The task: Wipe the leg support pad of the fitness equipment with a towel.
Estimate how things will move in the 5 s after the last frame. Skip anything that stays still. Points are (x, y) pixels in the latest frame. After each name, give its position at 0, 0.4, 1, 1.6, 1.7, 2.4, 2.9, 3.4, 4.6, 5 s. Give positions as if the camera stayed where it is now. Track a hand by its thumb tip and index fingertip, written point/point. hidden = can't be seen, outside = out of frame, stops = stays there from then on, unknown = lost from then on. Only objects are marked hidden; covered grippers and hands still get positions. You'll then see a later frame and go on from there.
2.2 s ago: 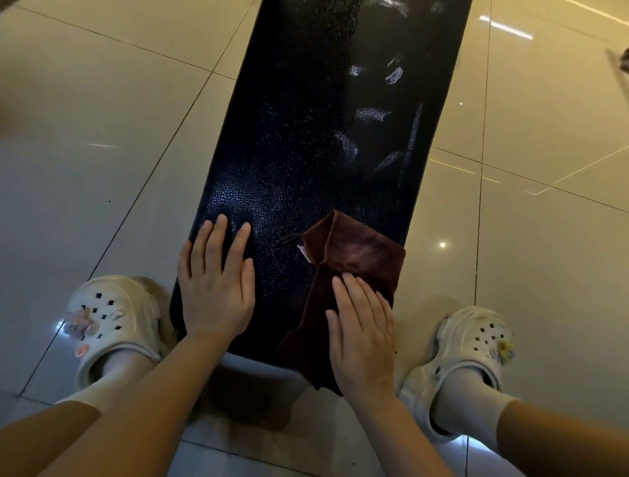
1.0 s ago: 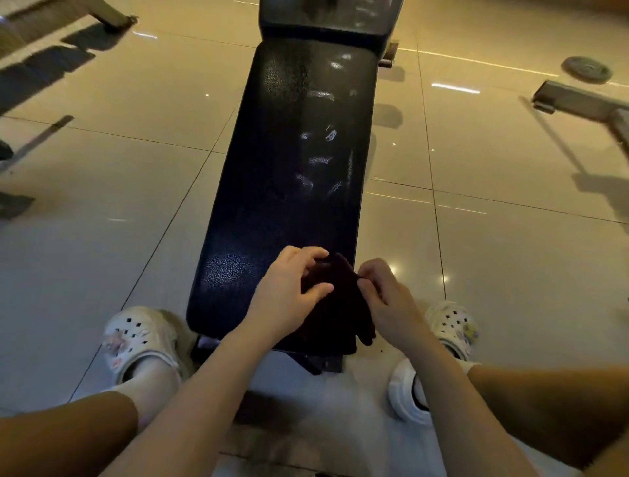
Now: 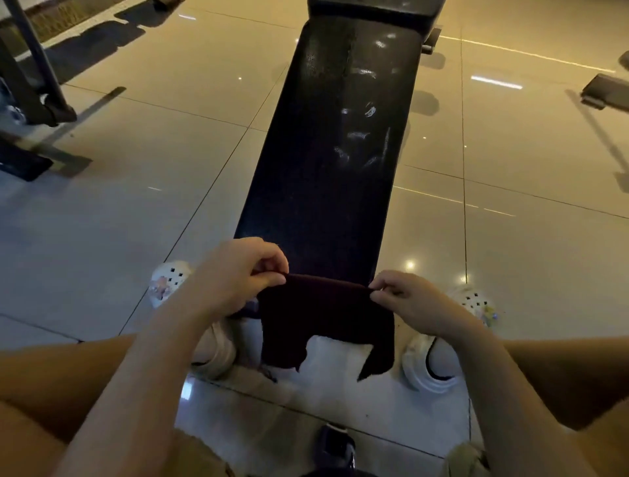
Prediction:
dark brown towel: (327, 315) (319, 258) (339, 239) (338, 232) (341, 235) (339, 233) (337, 237) (328, 274) (345, 233) (350, 229)
left hand: (282, 282)/(285, 277) (284, 215)/(286, 194) (255, 244)/(240, 227) (329, 228)/(318, 224) (329, 232)/(318, 228) (299, 217)/(294, 214) (267, 233)/(255, 219) (258, 246)/(250, 223) (265, 240)/(258, 221) (325, 204)/(318, 201)
right hand: (368, 292)/(366, 299) (360, 240)/(361, 221) (317, 223)/(336, 194) (344, 233)/(345, 233) (359, 247)/(363, 238) (365, 277)/(361, 270) (308, 220)/(325, 195) (303, 278)/(322, 248) (353, 213)/(362, 195) (356, 204)/(379, 182)

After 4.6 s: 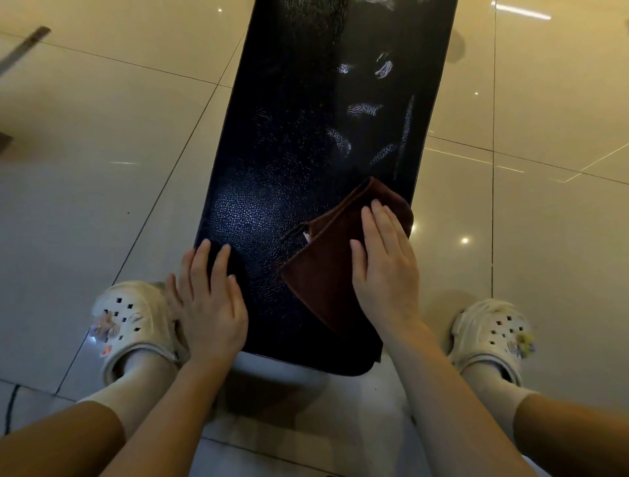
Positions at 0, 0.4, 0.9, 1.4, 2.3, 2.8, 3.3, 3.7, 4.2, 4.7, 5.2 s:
dark brown towel: (346, 264) (353, 257) (344, 269) (334, 270) (343, 258) (374, 229) (349, 276) (378, 329) (402, 251) (399, 288) (398, 323)
left hand: (232, 275)/(221, 245) (317, 219)/(306, 212) (273, 256)/(272, 259) (249, 286)/(245, 276) (225, 267)/(209, 233) (234, 267)/(209, 232) (247, 255)/(220, 220) (319, 227)/(302, 189) (322, 223)/(302, 188) (315, 225)/(298, 189) (314, 224)/(298, 188)
right hand: (357, 236)/(370, 205) (361, 221)/(397, 186) (324, 254)/(346, 219) (284, 237)/(309, 196) (282, 246)/(294, 208) (349, 224)/(381, 192) (278, 283)/(298, 241) (352, 321)/(386, 304) (382, 218)/(420, 197) (364, 265)/(407, 233) (379, 325)/(393, 297)

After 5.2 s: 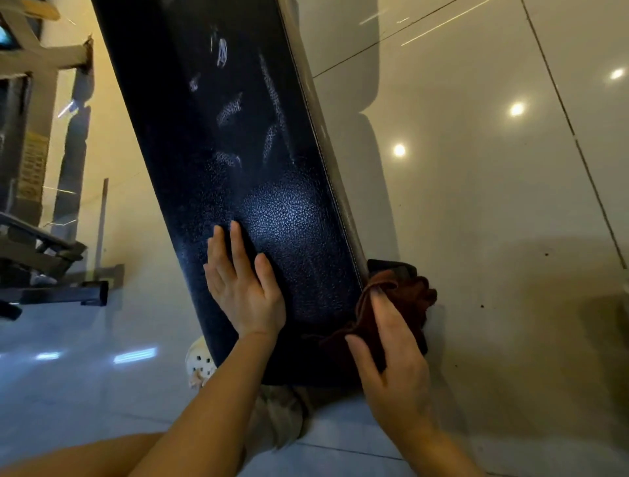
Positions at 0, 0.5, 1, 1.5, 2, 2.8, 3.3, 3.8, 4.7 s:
dark brown towel: (385, 317) (354, 252) (370, 279) (372, 264) (329, 140) (344, 179) (342, 99) (328, 44) (327, 29)
left hand: (256, 252)/(229, 224) (256, 252)/(230, 224) (257, 253)/(230, 227) (255, 254)/(229, 228) (309, 239)/(231, 218) (303, 244)/(228, 219) (304, 241)/(227, 218) (276, 200)/(246, 215) (289, 201)/(252, 219)
right hand: (354, 332)/(375, 285) (320, 269)/(348, 209) (336, 294)/(350, 236) (327, 279)/(346, 223) (290, 145)/(311, 92) (306, 168)/(326, 124) (300, 136)/(303, 85) (285, 51)/(292, 25) (306, 91)/(301, 56)

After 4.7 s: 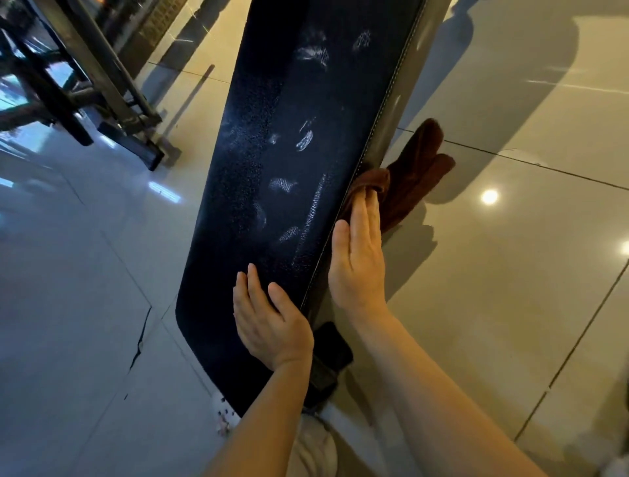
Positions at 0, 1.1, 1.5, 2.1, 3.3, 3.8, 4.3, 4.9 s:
dark brown towel: (398, 185) (345, 242) (401, 187) (413, 146) (443, 21) (411, 85) (437, 177) (480, 139)
right hand: (341, 222)/(365, 185) (323, 265)/(342, 226) (342, 224)/(365, 184) (371, 129)/(402, 99) (408, 41)/(436, 6) (389, 100)/(411, 58) (365, 163)/(389, 122) (380, 137)/(398, 103)

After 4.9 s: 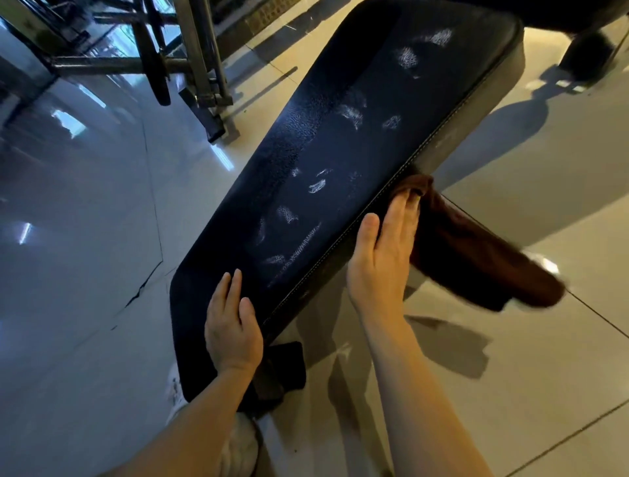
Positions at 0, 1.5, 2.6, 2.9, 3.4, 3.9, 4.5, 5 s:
dark brown towel: (467, 248) (397, 224) (359, 279) (282, 339) (324, 313) (330, 310) (319, 328) (249, 402)
left hand: (241, 296)/(234, 269) (241, 298)/(234, 270) (251, 292)/(238, 267) (253, 302)/(242, 265) (251, 324)/(246, 261) (249, 324)/(248, 262) stops
right hand: (377, 213)/(410, 184) (361, 235)/(386, 201) (315, 266)/(350, 245) (249, 340)/(285, 316) (283, 303)/(316, 280) (308, 275)/(345, 256) (287, 290)/(337, 268) (196, 389)/(241, 364)

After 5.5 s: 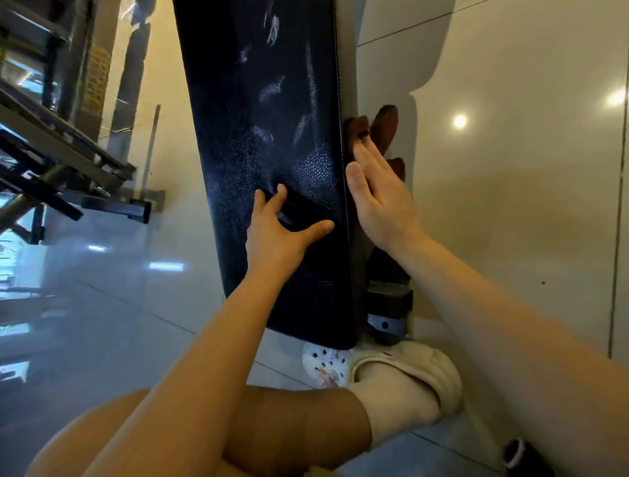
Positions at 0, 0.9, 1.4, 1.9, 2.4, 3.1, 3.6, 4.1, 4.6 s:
dark brown towel: (376, 146) (360, 334) (292, 346) (297, 365) (335, 326) (331, 190) (358, 196) (345, 118) (366, 236)
left hand: (330, 221)/(280, 181) (330, 293)/(324, 286) (170, 354)/(203, 363) (191, 346)/(156, 333) (274, 341)/(271, 348) (275, 221)/(254, 201) (280, 206)/(263, 199) (269, 199)/(261, 196) (271, 203)/(261, 200)
right hand: (350, 163)/(353, 133) (320, 353)/(303, 309) (352, 289)/(341, 281) (340, 300)/(353, 281) (381, 210)/(370, 190) (320, 131)/(354, 93) (330, 217)/(356, 178) (321, 81)/(351, 51) (336, 257)/(361, 207)

